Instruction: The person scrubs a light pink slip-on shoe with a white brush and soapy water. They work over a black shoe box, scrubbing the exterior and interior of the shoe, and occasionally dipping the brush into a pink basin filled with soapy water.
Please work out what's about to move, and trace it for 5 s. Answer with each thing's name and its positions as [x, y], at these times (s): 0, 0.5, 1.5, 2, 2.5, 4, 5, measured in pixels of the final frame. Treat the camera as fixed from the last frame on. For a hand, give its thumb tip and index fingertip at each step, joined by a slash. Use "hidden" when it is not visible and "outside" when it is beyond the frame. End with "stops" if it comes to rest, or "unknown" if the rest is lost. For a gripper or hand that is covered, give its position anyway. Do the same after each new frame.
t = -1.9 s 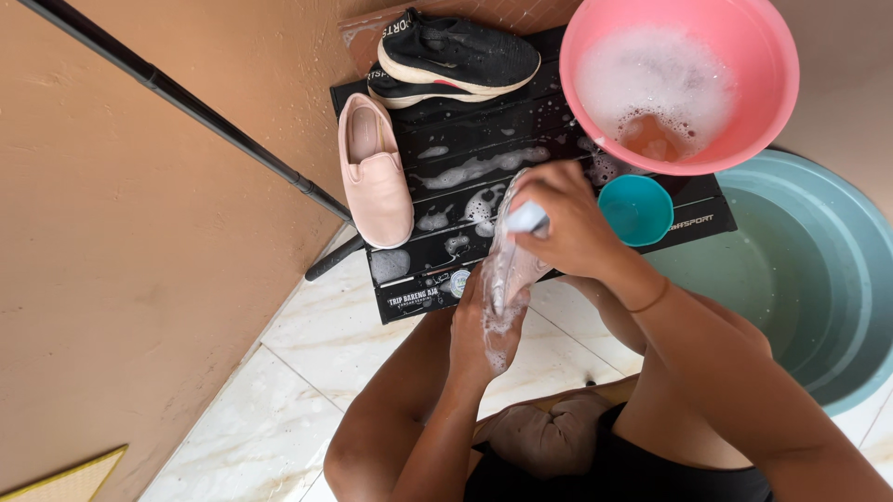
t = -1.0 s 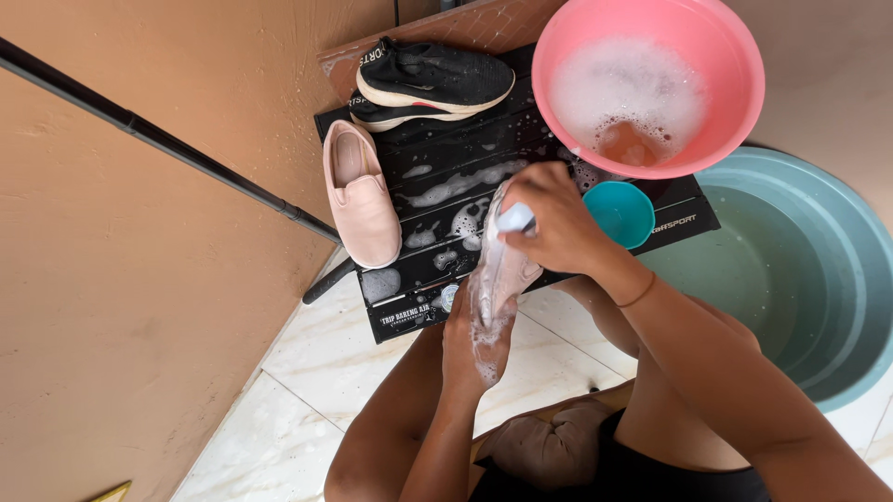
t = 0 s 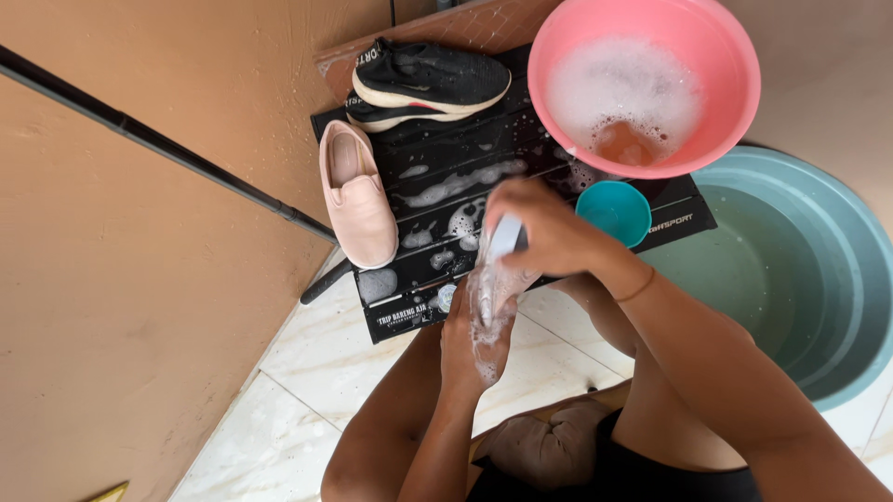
light pink slip-on shoe: [498, 276] [490, 274] [493, 273] [495, 270] [495, 266] [499, 263] [471, 284]
white scrub brush: [507, 237] [499, 253] [503, 220] [501, 223] [493, 263] [511, 198] [505, 217]
left hand: [517, 298]/[479, 268] [512, 296]/[480, 268] [506, 297]/[479, 261] [508, 295]/[481, 260] [511, 297]/[477, 266] [506, 294]/[477, 262] [466, 333]/[445, 288]
right hand: [501, 259]/[491, 231] [493, 275]/[482, 245] [487, 235]/[496, 210] [493, 241]/[497, 215] [493, 287]/[481, 261] [498, 213]/[499, 184] [494, 229]/[498, 206]

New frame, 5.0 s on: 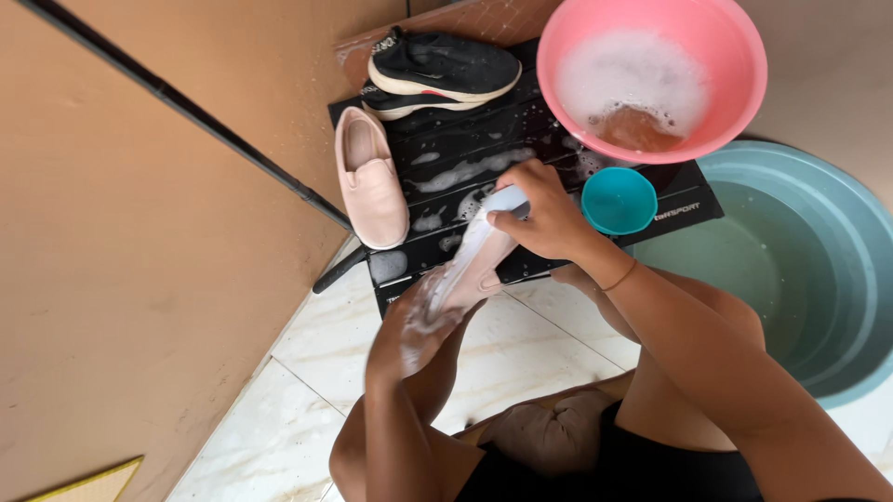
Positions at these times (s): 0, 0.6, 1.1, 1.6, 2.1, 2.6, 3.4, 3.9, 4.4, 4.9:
light pink slip-on shoe: [472, 268] [474, 317] [482, 334] [488, 326] [482, 336] [483, 339] [490, 339] [488, 322] [486, 332] [486, 334]
white scrub brush: [505, 204] [484, 241] [472, 271] [483, 220] [481, 256] [479, 281] [484, 278] [499, 222] [488, 278] [486, 280]
left hand: [466, 314]/[447, 273] [508, 320]/[463, 264] [473, 305]/[466, 272] [483, 291]/[478, 281] [478, 296]/[477, 286] [487, 299]/[476, 278] [489, 297]/[476, 283] [485, 292]/[470, 287] [479, 290]/[472, 272] [482, 302]/[475, 277]
right hand: [495, 216]/[498, 193] [473, 259]/[475, 234] [471, 292]/[455, 260] [470, 235]/[481, 202] [468, 281]/[473, 246] [459, 309]/[468, 265] [473, 315]/[467, 281] [484, 233]/[486, 208] [477, 318]/[469, 283] [473, 311]/[467, 287]

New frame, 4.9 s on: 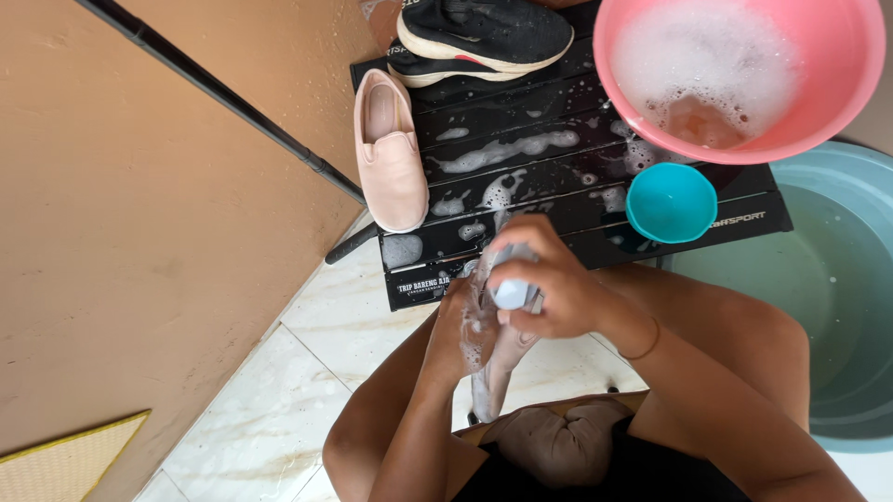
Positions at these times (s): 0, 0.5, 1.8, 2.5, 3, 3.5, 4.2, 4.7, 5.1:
light pink slip-on shoe: [505, 339] [507, 336] [512, 319] [511, 333] [513, 327] [512, 324] [511, 327] [517, 318] [519, 300]
white scrub brush: [513, 283] [522, 269] [539, 213] [518, 268] [531, 251] [537, 231] [531, 252] [542, 216] [555, 229]
left hand: [506, 304]/[501, 274] [501, 297]/[504, 276] [516, 292]/[510, 263] [549, 305]/[516, 266] [539, 307]/[526, 270] [526, 299]/[519, 266] [529, 293]/[523, 263] [526, 289]/[489, 247] [530, 303]/[498, 236]
right hand: [494, 315]/[491, 288] [500, 299]/[500, 265] [522, 222]/[530, 197] [497, 293]/[493, 261] [509, 278]/[512, 236] [519, 242]/[527, 213] [520, 278]/[513, 237] [528, 222]/[542, 189] [556, 234]/[557, 194]

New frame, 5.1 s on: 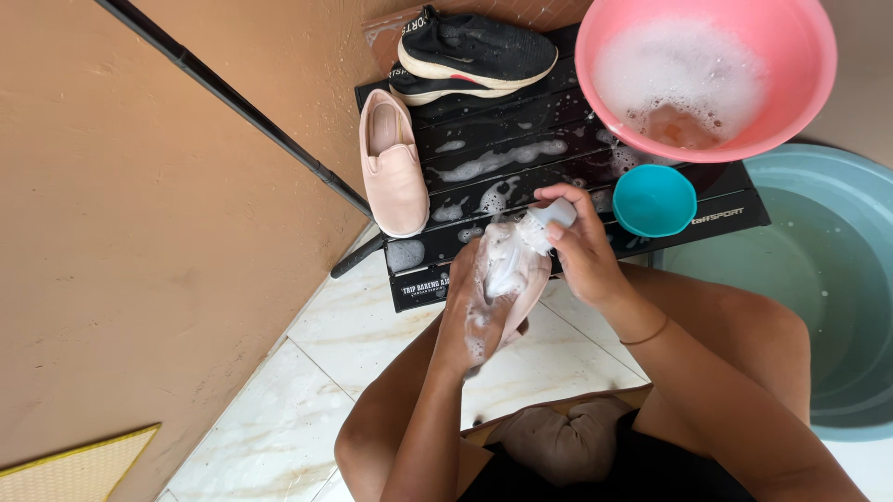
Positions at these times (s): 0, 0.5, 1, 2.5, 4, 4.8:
light pink slip-on shoe: [516, 286] [532, 305] [524, 298] [521, 315] [528, 311] [528, 310]
white scrub brush: [548, 222] [552, 245] [543, 259] [540, 287] [554, 247] [547, 260]
left hand: [526, 287]/[495, 227] [561, 307]/[515, 239] [557, 298]/[523, 237] [550, 304]/[520, 247] [557, 315]/[520, 244] [558, 315]/[525, 254]
right hand: [549, 226]/[550, 190] [525, 261]/[536, 215] [523, 288]/[523, 241] [525, 331]/[516, 272] [530, 267]/[540, 225] [524, 286]/[529, 242]

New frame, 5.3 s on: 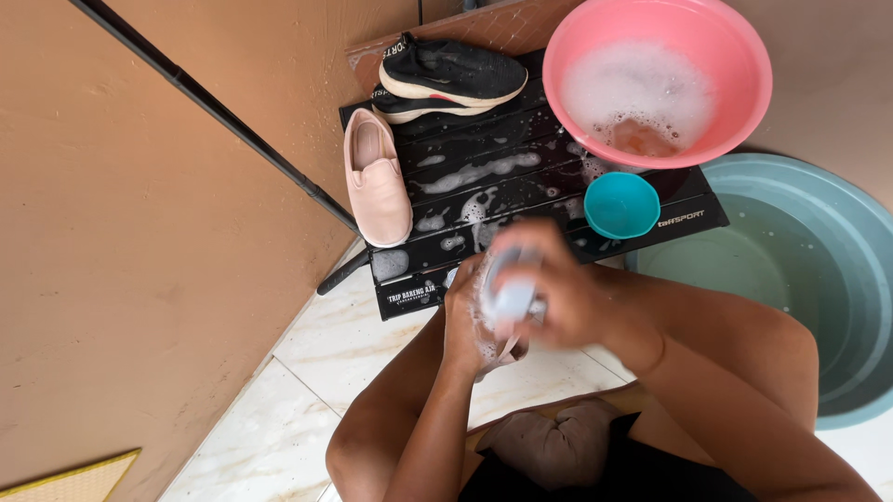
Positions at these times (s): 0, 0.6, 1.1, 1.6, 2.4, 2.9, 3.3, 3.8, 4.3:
light pink slip-on shoe: [502, 315] [512, 300] [508, 306] [504, 306] [505, 309] [497, 313] [506, 301] [506, 307] [499, 308]
white scrub brush: [513, 290] [537, 244] [524, 261] [528, 278] [539, 284] [523, 298] [534, 243] [532, 250] [525, 274]
left hand: [538, 319]/[502, 256] [542, 313]/[509, 256] [539, 314]/[510, 260] [535, 304]/[509, 251] [537, 314]/[494, 239] [532, 309]/[496, 246] [537, 310]/[499, 247] [536, 305]/[495, 242] [528, 298]/[492, 240]
right hand: [501, 338]/[492, 287] [519, 264]/[528, 222] [509, 291]/[508, 243] [515, 319]/[514, 265] [524, 323]/[520, 268] [506, 338]/[503, 293] [522, 252]/[527, 227] [513, 266]/[521, 231] [507, 309]/[505, 262]

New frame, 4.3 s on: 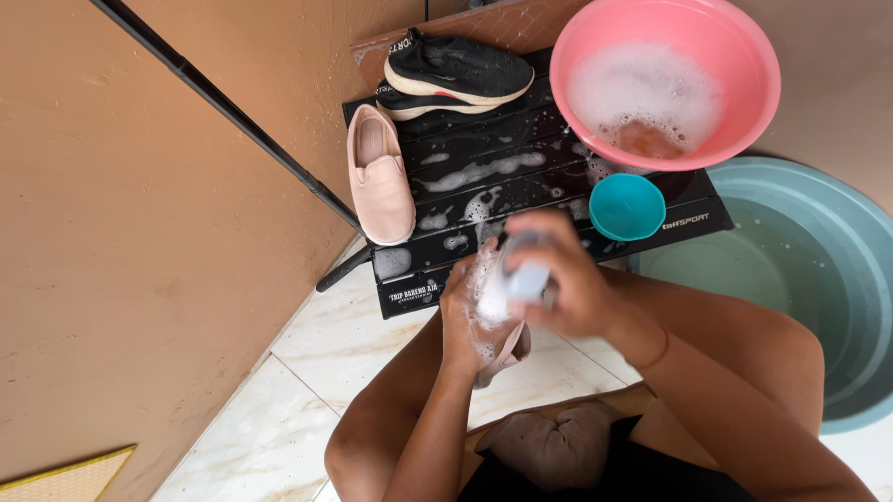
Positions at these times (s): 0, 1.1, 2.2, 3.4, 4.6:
light pink slip-on shoe: [500, 310] [502, 306] [495, 304] [497, 302] [517, 315]
left hand: [530, 300]/[494, 241] [534, 306]/[498, 243] [531, 306]/[490, 245] [537, 309]/[492, 244] [551, 327]/[521, 266]
right hand: [509, 311]/[507, 263] [515, 318]/[507, 256] [501, 297]/[517, 261] [509, 323]/[519, 269] [515, 294]/[528, 244]

